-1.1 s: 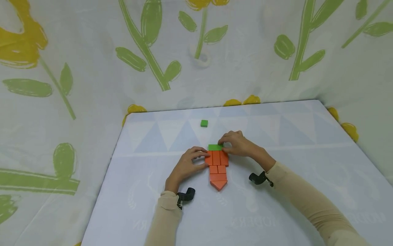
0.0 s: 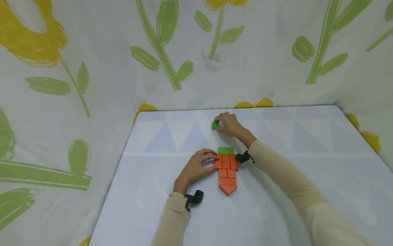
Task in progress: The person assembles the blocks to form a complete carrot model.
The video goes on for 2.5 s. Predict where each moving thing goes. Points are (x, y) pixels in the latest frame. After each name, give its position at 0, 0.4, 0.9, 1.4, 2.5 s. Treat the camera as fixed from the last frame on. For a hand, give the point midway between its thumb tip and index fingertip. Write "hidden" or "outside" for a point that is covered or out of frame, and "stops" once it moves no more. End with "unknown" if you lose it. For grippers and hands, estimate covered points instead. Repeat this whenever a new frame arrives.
small green square block: (215, 126) (214, 138) (215, 144) stops
right hand: (215, 126) (214, 138) (215, 144) (218, 144) (247, 144)

